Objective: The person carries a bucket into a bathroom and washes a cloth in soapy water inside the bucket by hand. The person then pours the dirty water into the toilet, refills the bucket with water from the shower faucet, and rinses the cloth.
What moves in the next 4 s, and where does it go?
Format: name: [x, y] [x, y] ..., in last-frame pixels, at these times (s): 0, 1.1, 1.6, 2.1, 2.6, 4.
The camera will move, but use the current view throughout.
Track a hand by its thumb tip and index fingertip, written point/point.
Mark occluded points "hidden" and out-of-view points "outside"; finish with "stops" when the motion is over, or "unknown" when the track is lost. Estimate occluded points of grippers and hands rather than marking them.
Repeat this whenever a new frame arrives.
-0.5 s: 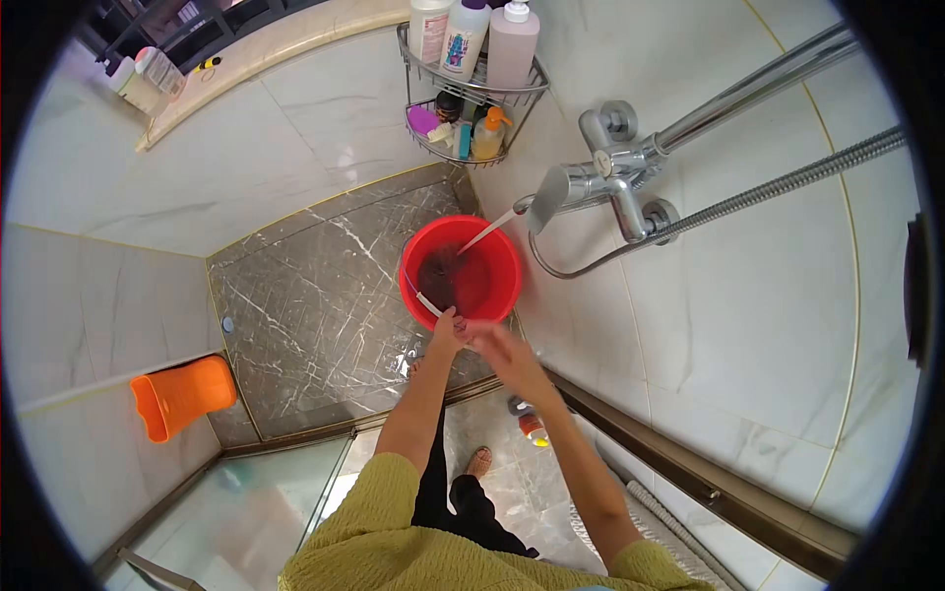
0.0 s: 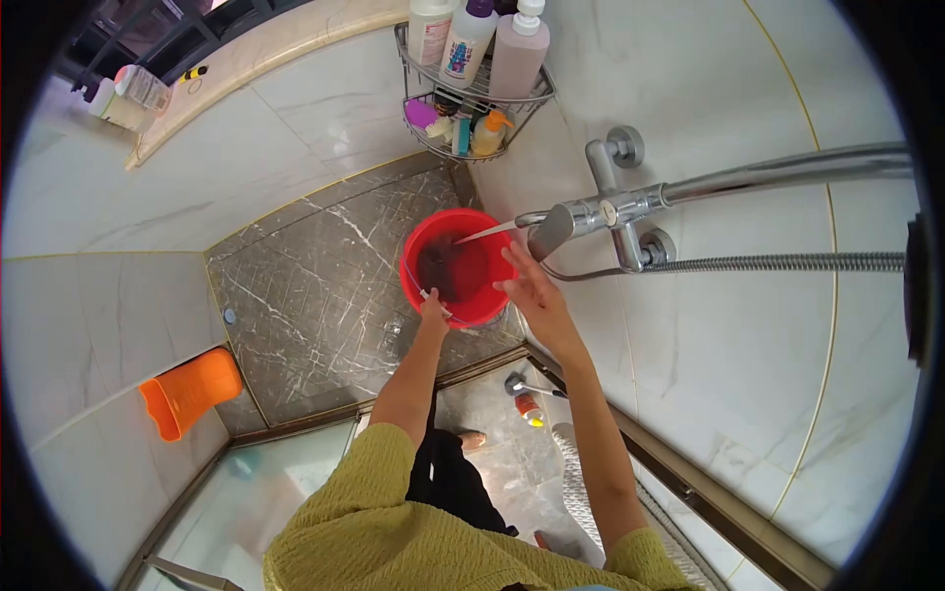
red plastic bucket: [461, 267] [460, 265] [461, 266] [461, 265] [462, 266] [507, 500]
left hand: [433, 287]/[435, 294] [443, 289]/[444, 291] [443, 292]/[444, 295] [444, 292]/[444, 295] [450, 285]/[452, 287] [504, 500]/[497, 494]
right hand: [511, 286]/[518, 248] [511, 277]/[527, 237] [513, 276]/[528, 237] [516, 277]/[534, 237] [516, 289]/[532, 249] [488, 515]/[501, 488]

